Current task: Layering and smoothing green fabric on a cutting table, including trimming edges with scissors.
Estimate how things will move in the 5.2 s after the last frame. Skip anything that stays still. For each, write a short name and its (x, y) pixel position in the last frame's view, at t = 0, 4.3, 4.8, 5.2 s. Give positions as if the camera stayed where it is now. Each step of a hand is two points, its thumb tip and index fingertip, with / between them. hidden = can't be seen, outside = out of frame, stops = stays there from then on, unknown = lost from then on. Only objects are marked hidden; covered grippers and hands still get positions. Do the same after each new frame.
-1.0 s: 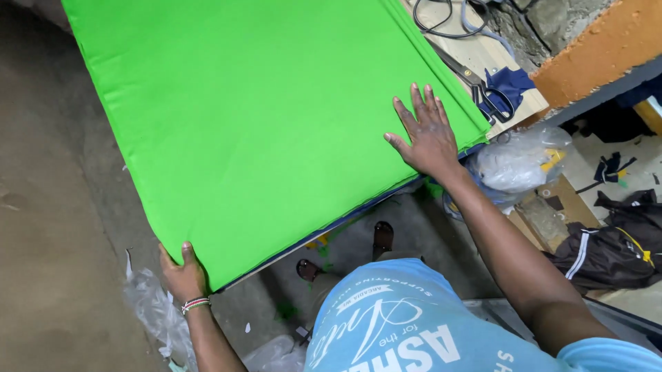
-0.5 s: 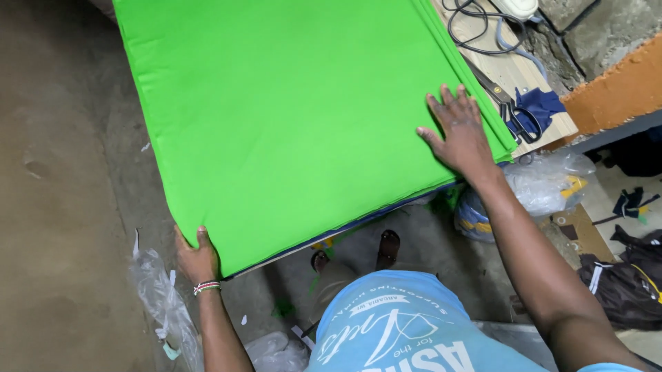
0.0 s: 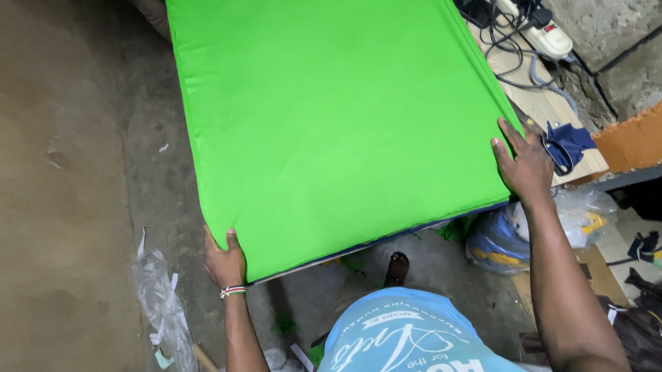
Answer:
right hand: (494, 140)/(501, 118) outside outside outside

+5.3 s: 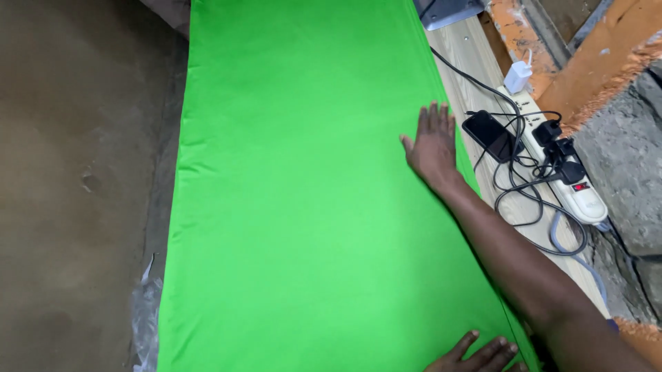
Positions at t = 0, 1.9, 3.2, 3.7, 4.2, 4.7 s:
left hand: outside/(519, 364) (181, 365)/(186, 354) (177, 362)/(185, 355) (176, 365)/(186, 370) outside/(186, 368) outside/(186, 370)
right hand: (402, 136)/(425, 107) (459, 314)/(471, 292) (464, 351)/(466, 317) (473, 349)/(475, 309) (476, 353)/(477, 314) (484, 340)/(487, 301)

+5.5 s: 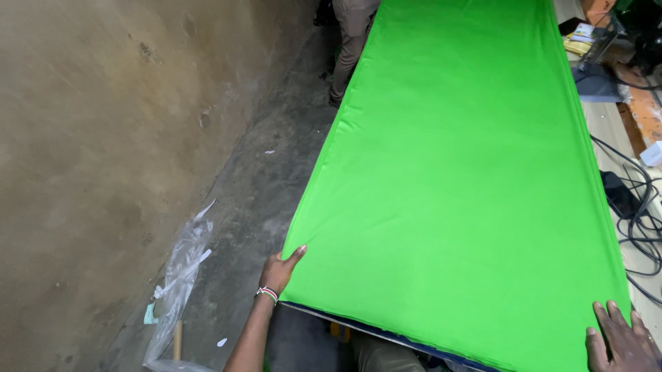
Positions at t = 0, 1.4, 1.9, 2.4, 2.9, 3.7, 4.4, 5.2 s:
left hand: (305, 247)/(291, 266) (304, 248)/(300, 261) (304, 247)/(299, 259) (305, 247)/(298, 263) (302, 252)/(299, 261) (300, 249)/(294, 262) (255, 253)/(264, 257) (234, 271)/(236, 268)
right hand: (591, 327)/(599, 300) (591, 328)/(598, 299) (590, 327)/(598, 298) (593, 328)/(600, 300) (587, 333)/(594, 307) (592, 313)/(596, 289) (444, 298)/(453, 285) (265, 242)/(270, 239)

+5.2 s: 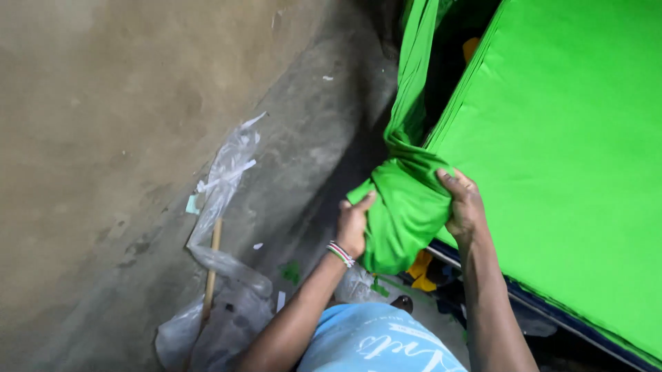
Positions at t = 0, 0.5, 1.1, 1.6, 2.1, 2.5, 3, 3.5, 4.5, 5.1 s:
bright green fabric sheet: (405, 176) (370, 167) (363, 190) (371, 142) (356, 133) (398, 109) (368, 120) (386, 142) (358, 120) (379, 142)
left hand: (379, 191)/(372, 188) (354, 242)/(348, 237) (313, 226)/(320, 225) (338, 214)/(343, 201) (290, 184)/(299, 181) (299, 170)/(302, 170) (339, 164)/(336, 155) (328, 181)/(321, 174) (226, 178)/(232, 170) (359, 201)/(361, 190)
right hand: (439, 172)/(434, 171) (335, 302)/(342, 304) (366, 220)/(372, 201) (358, 220)/(355, 211) (383, 188)/(382, 181) (321, 209)/(327, 213) (357, 192)/(347, 183) (393, 208)/(394, 213) (450, 231)/(454, 222) (381, 273)/(372, 269)

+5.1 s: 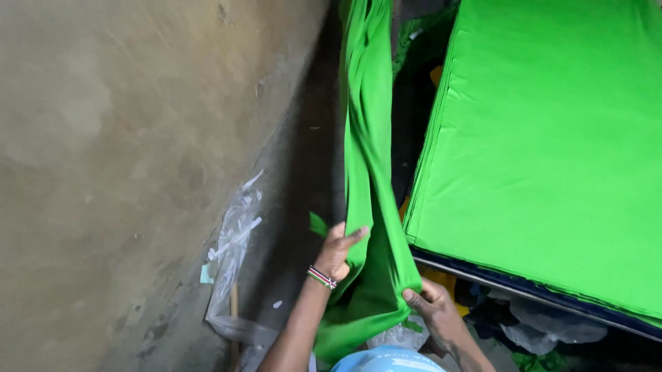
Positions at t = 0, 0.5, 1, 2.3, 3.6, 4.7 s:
bright green fabric sheet: (370, 170) (382, 160) (387, 188) (407, 190) (393, 221) (404, 191)
left hand: (365, 227)/(365, 217) (387, 256)/(374, 250) (397, 278)/(381, 284) (386, 285)/(388, 298) (381, 291)/(385, 286) (381, 282)/(382, 294)
right hand: (401, 292)/(393, 290) (373, 292)/(391, 300) (426, 296)/(429, 305) (405, 320)/(403, 322) (394, 309)/(395, 307) (407, 297)/(388, 288)

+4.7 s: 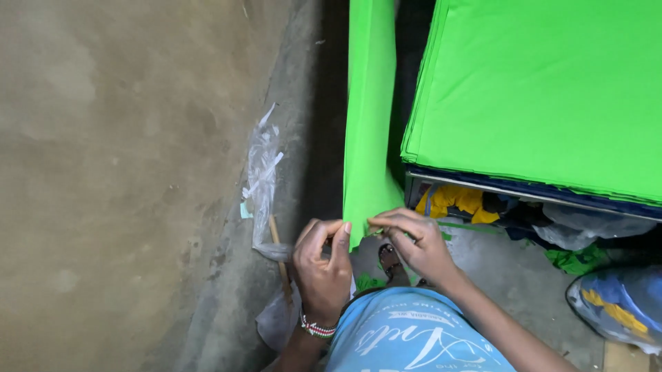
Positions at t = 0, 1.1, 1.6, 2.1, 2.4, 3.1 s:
bright green fabric sheet: (370, 119) (178, 105) (302, 83) (484, 54) (549, 37) (640, 64)
right hand: (389, 229)/(369, 222) (401, 225)/(402, 220) (523, 184)/(517, 191) outside outside outside

